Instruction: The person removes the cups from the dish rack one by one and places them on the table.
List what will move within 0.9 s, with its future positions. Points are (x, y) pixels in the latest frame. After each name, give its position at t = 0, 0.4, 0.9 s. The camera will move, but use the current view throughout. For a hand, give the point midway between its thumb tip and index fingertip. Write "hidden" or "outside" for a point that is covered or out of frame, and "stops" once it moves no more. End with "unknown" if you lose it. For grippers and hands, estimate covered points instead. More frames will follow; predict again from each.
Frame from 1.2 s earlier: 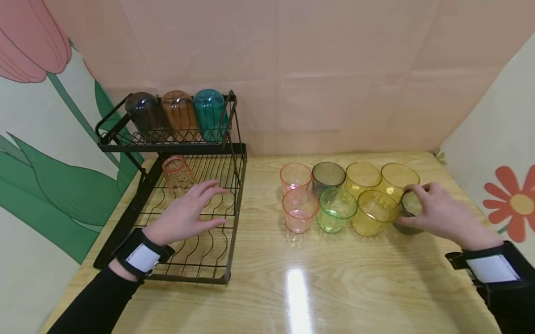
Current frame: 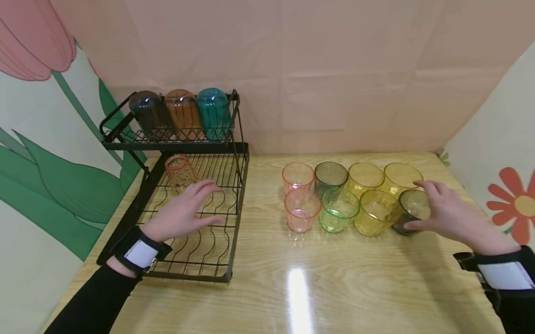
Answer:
left hand: (235, 204) (222, 187) (213, 163)
right hand: (421, 204) (395, 207) (357, 208)

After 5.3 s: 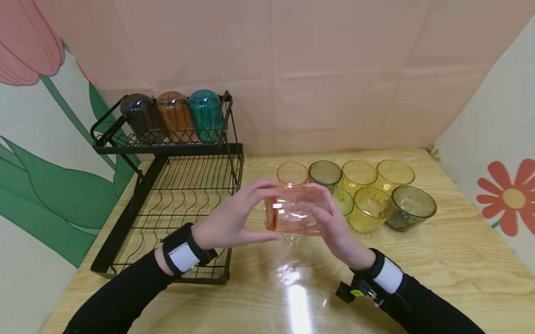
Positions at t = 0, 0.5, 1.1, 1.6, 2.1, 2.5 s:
clear pink cup: (294, 211) (300, 224) (299, 244) stops
left hand: (293, 215) (255, 202) (250, 204) unknown
right hand: (320, 197) (314, 218) (301, 247) (301, 253) (297, 248) (301, 234)

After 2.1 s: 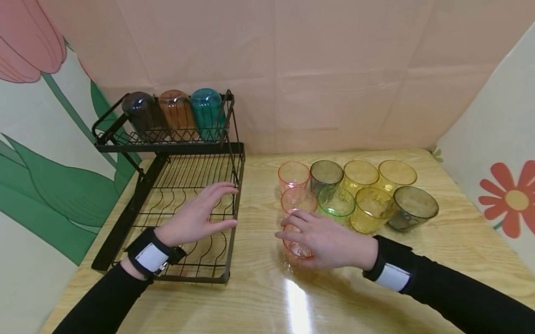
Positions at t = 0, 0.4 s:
left hand: (251, 205) (246, 182)
right hand: (298, 248) (302, 234)

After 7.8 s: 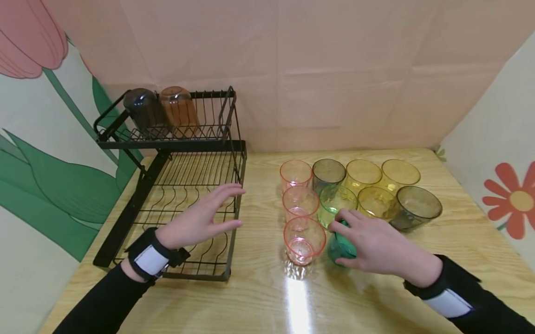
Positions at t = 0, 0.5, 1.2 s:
right hand: (344, 249) (340, 244) (345, 224)

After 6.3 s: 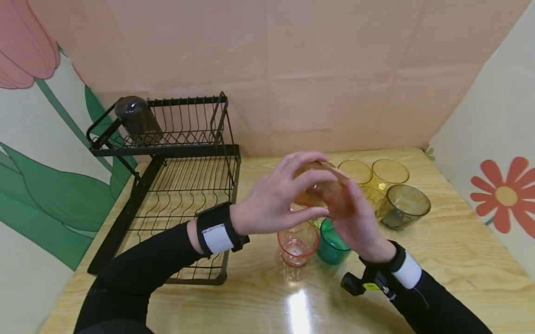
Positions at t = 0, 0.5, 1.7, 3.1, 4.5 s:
tall amber brown cup: (322, 188) (345, 197) (379, 235) (374, 238) (378, 242)
left hand: (345, 197) (311, 214) (260, 210) (253, 209) (167, 65)
right hand: (348, 173) (365, 184) (382, 233) (373, 231) (360, 202)

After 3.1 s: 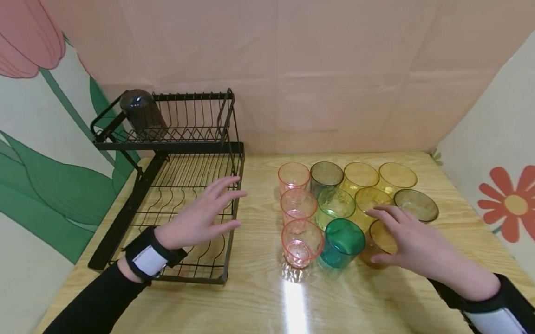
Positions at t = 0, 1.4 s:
left hand: (257, 209) (174, 59)
right hand: (380, 236) (367, 206)

